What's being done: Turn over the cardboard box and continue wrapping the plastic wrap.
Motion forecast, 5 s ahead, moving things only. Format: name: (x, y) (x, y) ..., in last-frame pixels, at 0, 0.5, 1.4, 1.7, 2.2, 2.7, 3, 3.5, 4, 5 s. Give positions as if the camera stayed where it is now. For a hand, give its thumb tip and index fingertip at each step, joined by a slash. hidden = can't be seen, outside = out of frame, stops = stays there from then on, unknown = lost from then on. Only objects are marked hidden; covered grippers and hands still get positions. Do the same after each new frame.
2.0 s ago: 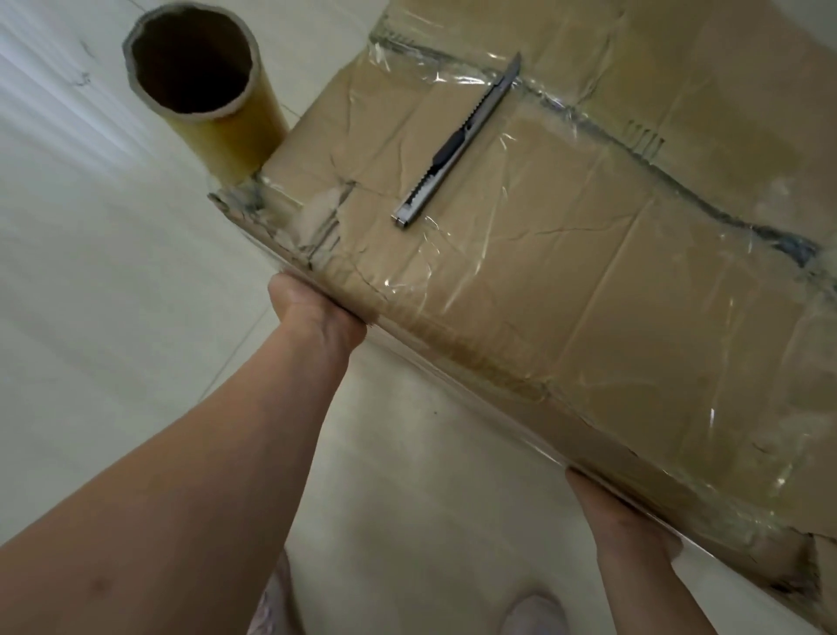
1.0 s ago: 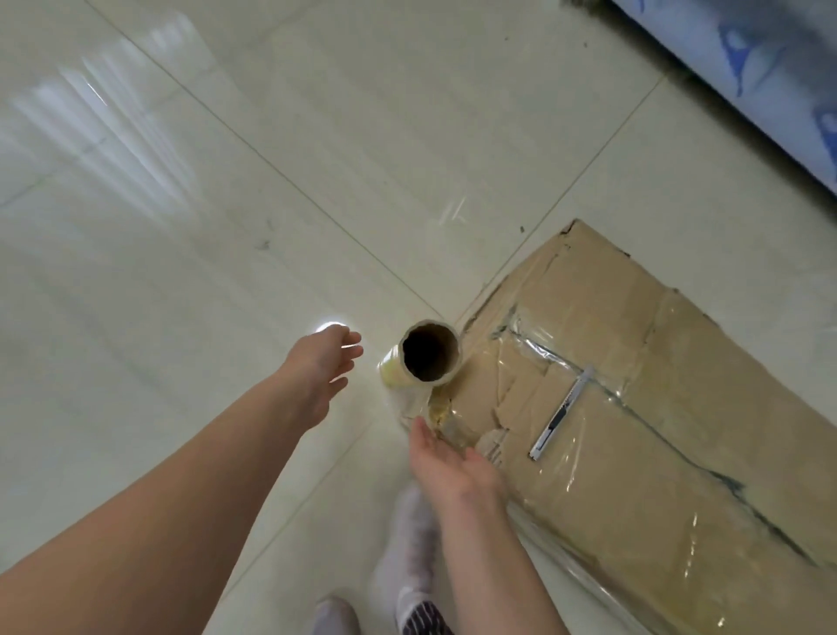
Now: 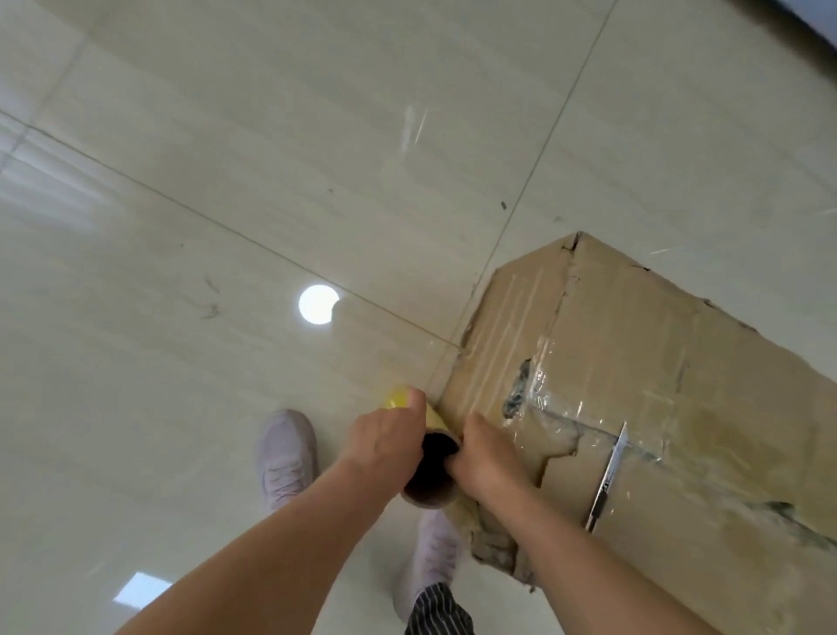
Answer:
yellow roll of plastic wrap: (428, 452) (447, 369) (471, 339) (467, 342) (475, 296) (477, 285) (499, 251) (501, 246) (528, 213) (559, 183)
left hand: (412, 427)/(413, 390) (427, 357)/(418, 341) (446, 321)/(446, 308) (443, 324)/(441, 309) (458, 275)/(457, 256) (459, 256)/(461, 243) (480, 227)/(478, 211) (483, 221)/(487, 202) (513, 180)/(517, 167) (549, 154)/(559, 135)
right hand: (456, 449)/(464, 431) (456, 330)/(442, 316) (486, 302)/(478, 287) (483, 349)/(498, 341) (494, 261)/(482, 246) (500, 280)/(496, 264) (513, 221)/(492, 211) (528, 231)/(520, 218) (543, 196)/(547, 179) (587, 183)/(594, 169)

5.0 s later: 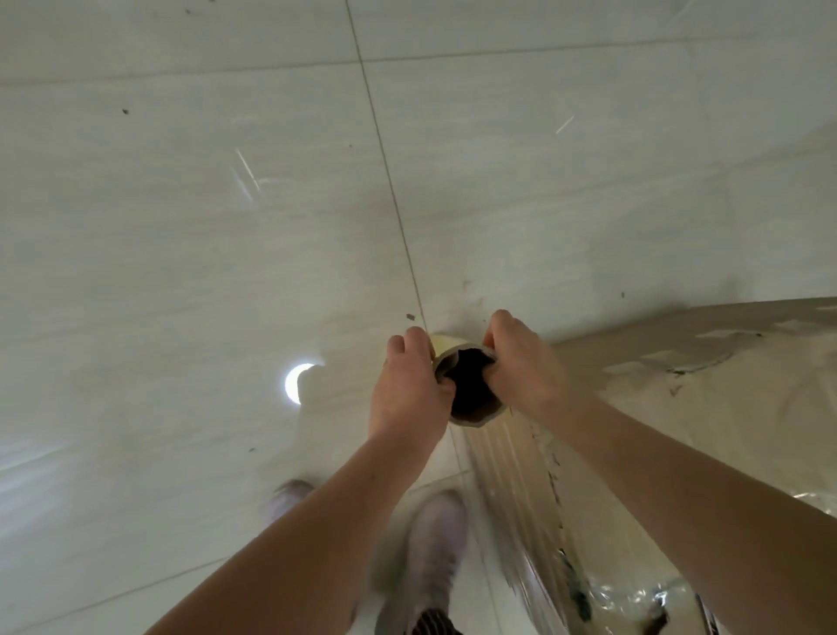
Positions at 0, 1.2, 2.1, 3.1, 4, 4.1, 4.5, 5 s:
yellow roll of plastic wrap: (466, 380) (523, 319) (574, 299) (611, 295) (633, 319) (630, 317) (621, 307) (621, 309)
left hand: (437, 373)/(433, 353) (521, 288)/(523, 270) (582, 262)/(589, 243) (639, 263)/(640, 245) (670, 272)/(650, 263) (656, 270)/(638, 265) (602, 272)/(592, 269) (530, 372)/(524, 353)
right hand: (491, 357)/(488, 341) (556, 275)/(540, 261) (610, 259)/(600, 237) (660, 270)/(657, 253) (689, 304)/(688, 303) (697, 299)/(699, 296) (715, 312)/(750, 300) (584, 477)/(611, 441)

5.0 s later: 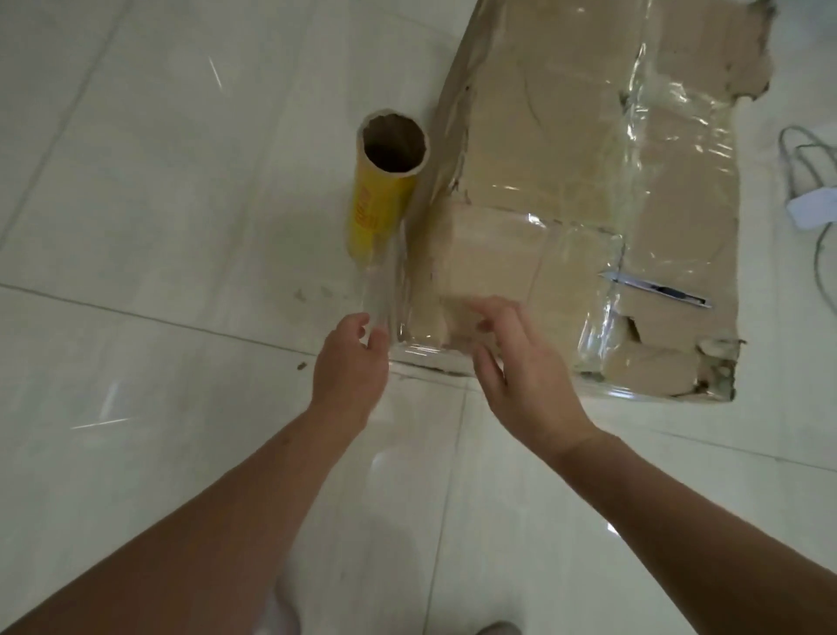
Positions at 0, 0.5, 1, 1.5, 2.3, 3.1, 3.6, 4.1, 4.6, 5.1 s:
left hand: (377, 319)/(364, 308) (492, 441)/(504, 415) (489, 389)/(511, 377) (406, 366)/(453, 376) (404, 371)/(443, 376) (402, 359)/(441, 352) (387, 368)/(420, 360) (308, 340)/(336, 322) (206, 338)/(213, 317) (206, 133)/(227, 55)
right hand: (476, 342)/(459, 300) (596, 415)/(600, 416) (597, 390)/(624, 390) (504, 372)/(545, 374) (499, 376)/(535, 374) (470, 363)/(548, 376) (504, 375)/(538, 372) (457, 372)/(464, 355) (390, 407)/(379, 394) (438, 150)/(425, 142)

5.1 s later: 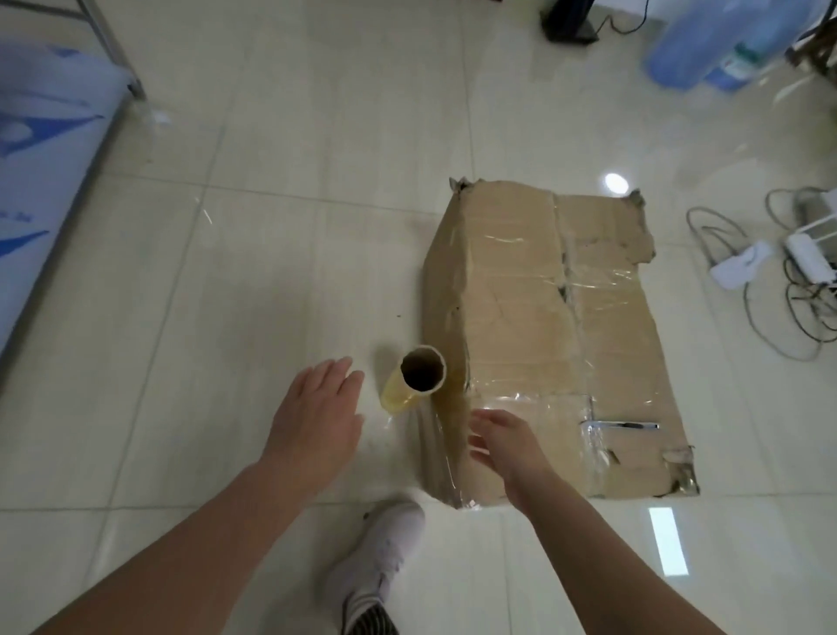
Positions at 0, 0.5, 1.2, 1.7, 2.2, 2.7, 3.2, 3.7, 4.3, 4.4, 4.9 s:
yellow roll of plastic wrap: (413, 378) (421, 381) (397, 406) (400, 360) (405, 347) (406, 321) (399, 305) (404, 306) (400, 280) (402, 286) (393, 272)
left hand: (343, 451)/(344, 400) (428, 335)/(425, 319) (402, 343)/(411, 336) (390, 309)/(386, 296) (393, 297)/(393, 286) (391, 275)/(386, 266) (389, 257)/(383, 248) (383, 251)/(379, 243) (381, 238)/(374, 228) (380, 239)/(373, 231) (372, 223)/(370, 212)
right hand: (471, 425)/(462, 421) (436, 377)/(432, 396) (414, 381)/(424, 381) (407, 309)/(399, 300) (421, 311)/(423, 298) (420, 284)/(427, 273) (405, 252)/(400, 246) (404, 280)/(416, 280) (408, 239)/(409, 228) (406, 257)/(417, 252) (392, 220)/(391, 215)

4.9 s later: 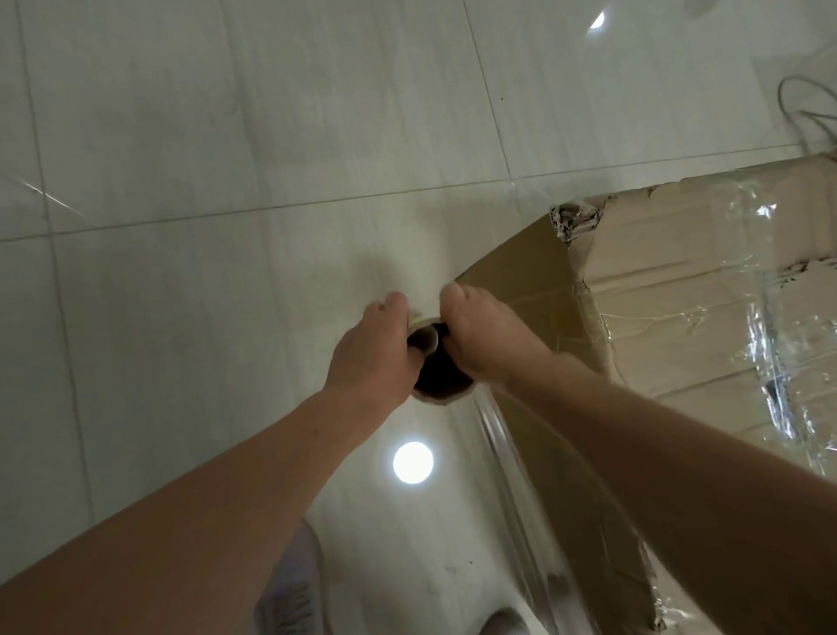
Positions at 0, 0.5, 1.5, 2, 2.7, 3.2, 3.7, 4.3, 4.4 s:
yellow roll of plastic wrap: (439, 359) (432, 332) (443, 258) (442, 207) (466, 175) (468, 151) (469, 113) (450, 122) (446, 122)
left hand: (410, 333)/(404, 319) (402, 310)/(387, 297) (422, 261)/(407, 250) (412, 195)/(403, 190) (435, 167)/(433, 149) (443, 137)/(437, 120) (444, 101)/(440, 80) (431, 101)/(426, 90) (426, 101)/(423, 89)
right hand: (447, 316)/(445, 311) (454, 333)/(465, 318) (471, 250)/(476, 235) (453, 178)/(450, 160) (480, 147)/(483, 126) (496, 154)/(504, 149) (472, 74)/(489, 79) (506, 215)/(512, 182) (504, 216)/(509, 196)

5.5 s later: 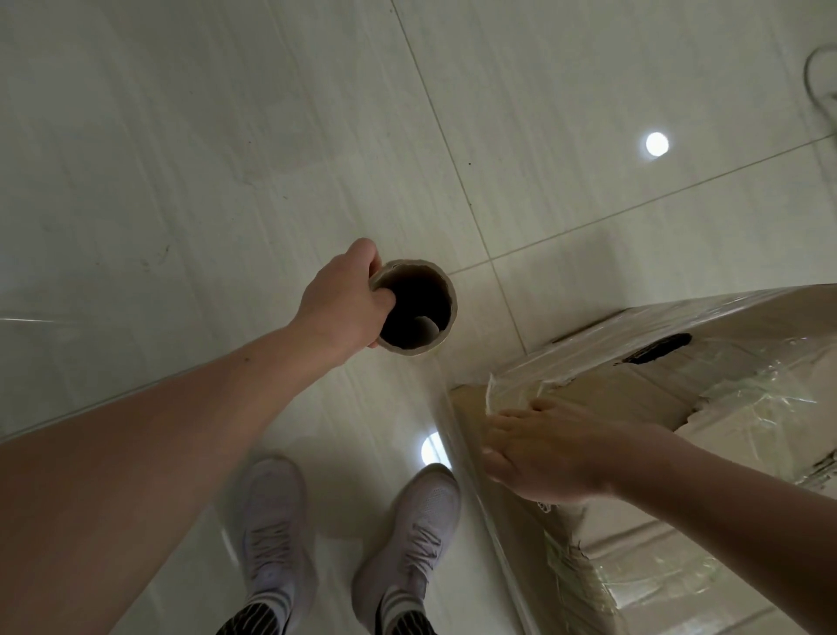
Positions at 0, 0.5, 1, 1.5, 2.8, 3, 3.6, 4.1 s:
yellow roll of plastic wrap: (411, 308) (425, 300) (496, 284) (571, 307) (608, 296) (632, 313) (620, 334) (632, 294)
left hand: (386, 288)/(382, 275) (401, 277)/(398, 266) (472, 248)/(472, 241) (539, 270)/(546, 263) (590, 255)/(600, 248) (616, 271)/(613, 265) (621, 290)/(622, 269) (665, 224)/(635, 242)
right hand: (472, 452)/(498, 458) (470, 456)/(483, 458) (485, 461)/(494, 462) (526, 440)/(546, 466) (636, 279)/(633, 278) (663, 285)/(652, 272) (642, 300)/(622, 272) (672, 291)/(654, 287)

